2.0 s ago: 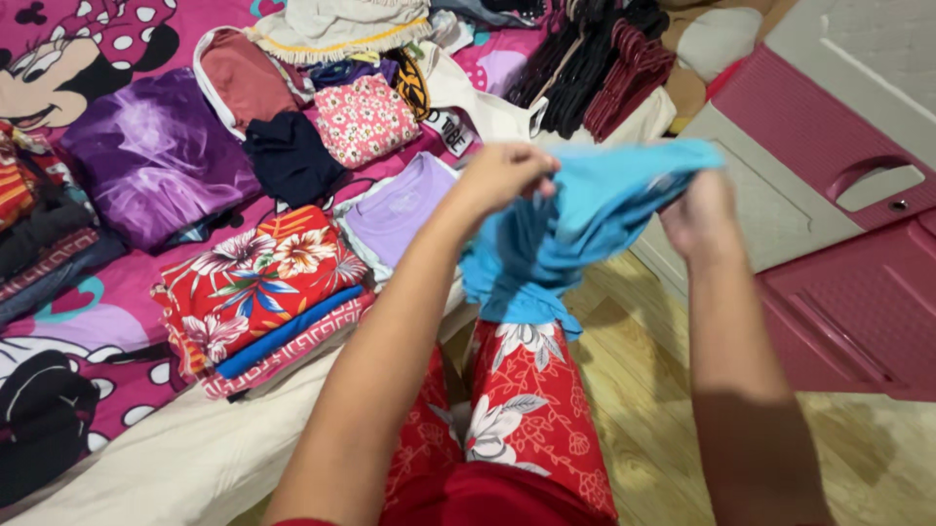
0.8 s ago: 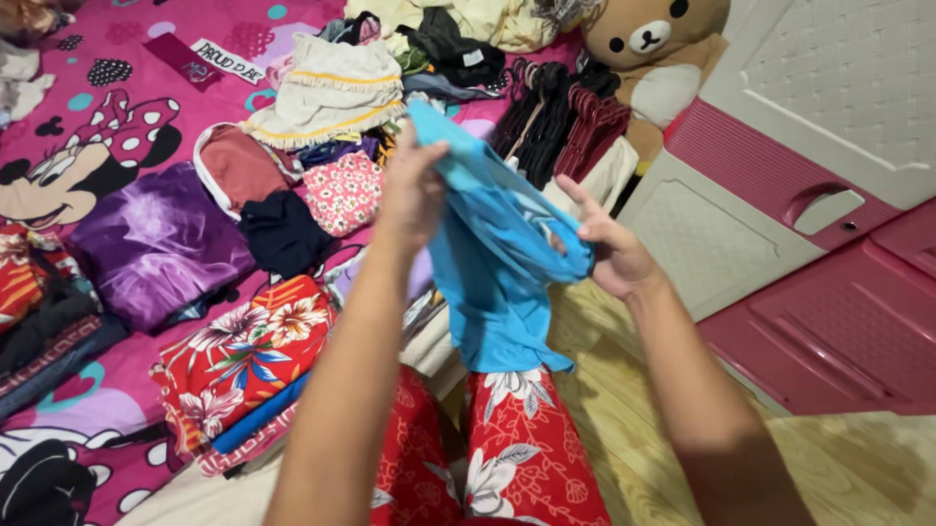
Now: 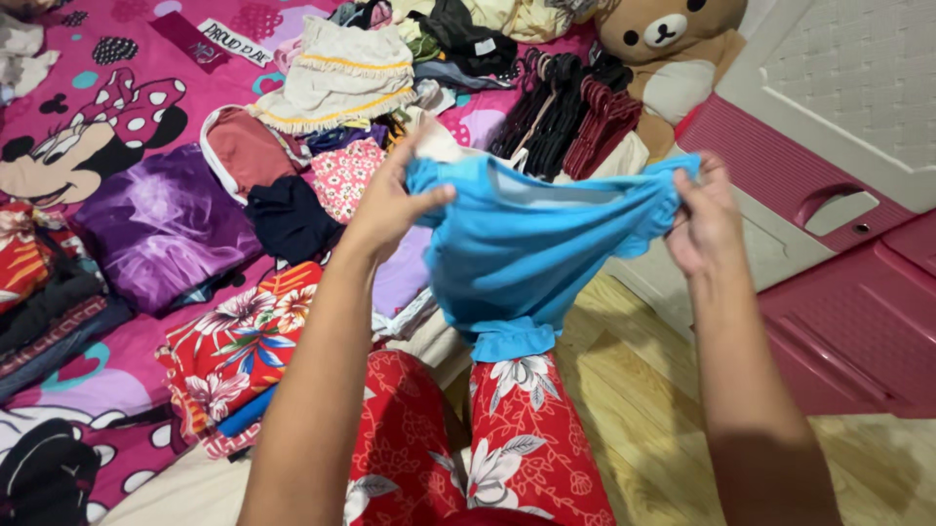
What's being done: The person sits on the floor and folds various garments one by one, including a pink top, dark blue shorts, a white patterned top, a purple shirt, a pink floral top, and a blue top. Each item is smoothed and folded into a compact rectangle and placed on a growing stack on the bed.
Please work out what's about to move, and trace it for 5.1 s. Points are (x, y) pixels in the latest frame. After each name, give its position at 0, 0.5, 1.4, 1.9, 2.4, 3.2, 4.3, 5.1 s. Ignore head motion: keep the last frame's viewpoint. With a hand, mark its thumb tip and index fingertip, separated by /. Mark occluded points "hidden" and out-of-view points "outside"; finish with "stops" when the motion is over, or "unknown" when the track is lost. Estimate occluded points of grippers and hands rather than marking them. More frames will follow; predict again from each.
blue ruffled top: (529, 241) (544, 243) (556, 238) (527, 305) (566, 176) (553, 205) (589, 193) (519, 214)
left hand: (453, 189)/(423, 117) (463, 202)/(462, 164) (412, 177)/(444, 176) (454, 266)/(456, 277) (480, 177)/(479, 169) (417, 105)/(412, 102) (419, 151)/(403, 140) (496, 163)/(476, 150)
right hand: (681, 169)/(694, 154) (680, 199)/(712, 183) (751, 185)/(755, 156) (607, 266)/(596, 266) (764, 104)/(769, 94) (733, 143)/(739, 131) (814, 126)/(802, 158) (606, 238)/(625, 209)

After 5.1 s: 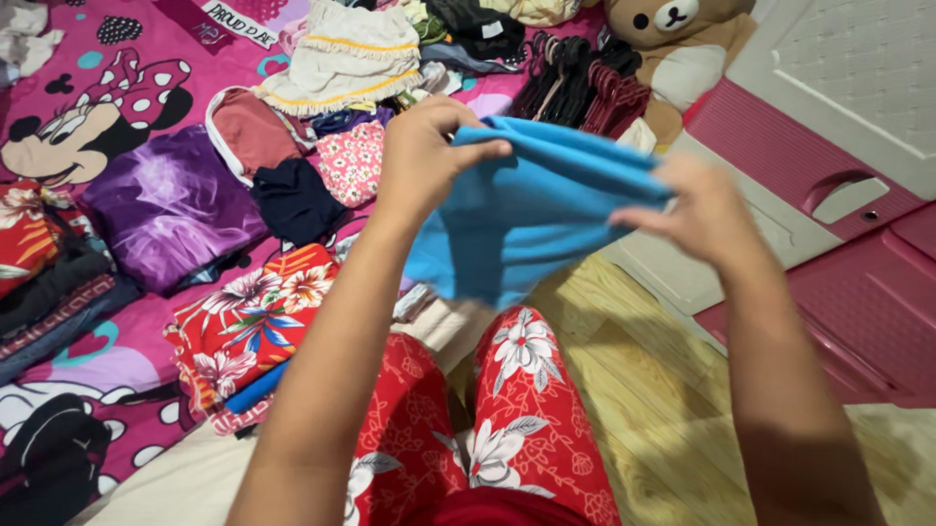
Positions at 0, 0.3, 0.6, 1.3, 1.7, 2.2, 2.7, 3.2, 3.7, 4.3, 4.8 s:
blue ruffled top: (526, 202) (565, 220) (537, 322) (534, 340) (518, 333) (402, 182) (343, 126) (351, 136) (347, 143) stops
cream garment with yellow fringe trim: (345, 58) (345, 58) (345, 58) (345, 58) (345, 58) (345, 58) (345, 58) outside (424, 98) (444, 239) (495, 317)
left hand: (504, 149)/(484, 136) (523, 190)/(477, 165) (510, 404)/(497, 367) (513, 343)/(480, 300) (513, 326)/(499, 319) (388, 212)/(356, 198) (406, 186)/(380, 140) (419, 222)/(411, 179) (428, 202)/(406, 182) (497, 265)/(500, 227) (431, 321)/(493, 282)
right hand: (614, 227)/(634, 197) (646, 191)/(671, 158) (646, 360)/(649, 365) (589, 342)/(601, 328) (576, 333)/(584, 310) (483, 197)/(493, 176) (424, 174)/(425, 153) (416, 113)/(417, 108) (492, 138)/(492, 105) (562, 280)/(550, 268) (615, 278)/(619, 258)

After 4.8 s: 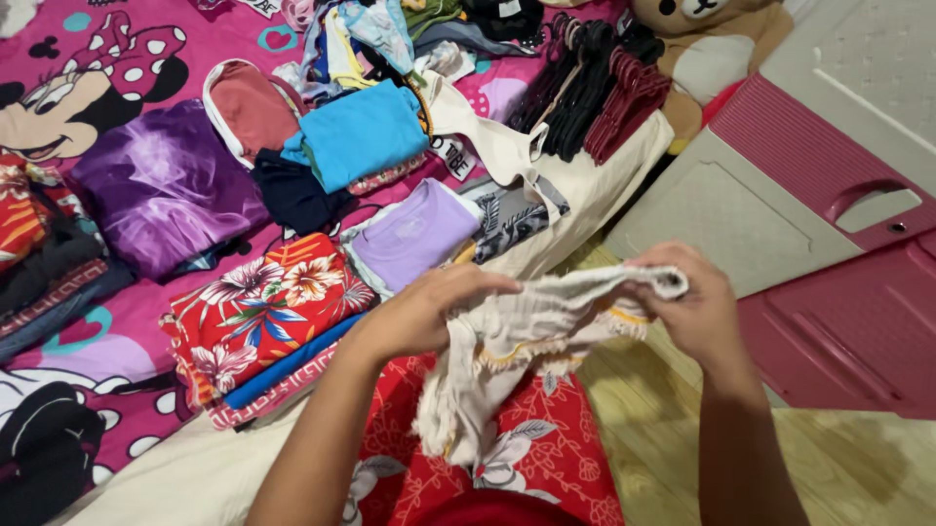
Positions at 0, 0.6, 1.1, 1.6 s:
cream garment with yellow fringe trim: (519, 336) (605, 333) (618, 300) (616, 263)
left hand: (441, 326)/(508, 288) (543, 318)/(546, 243) (521, 267)/(509, 219) (574, 208)/(575, 190)
right hand: (632, 287)/(637, 268) (661, 287)/(666, 266) (709, 257)/(715, 231) (618, 231)/(630, 221)

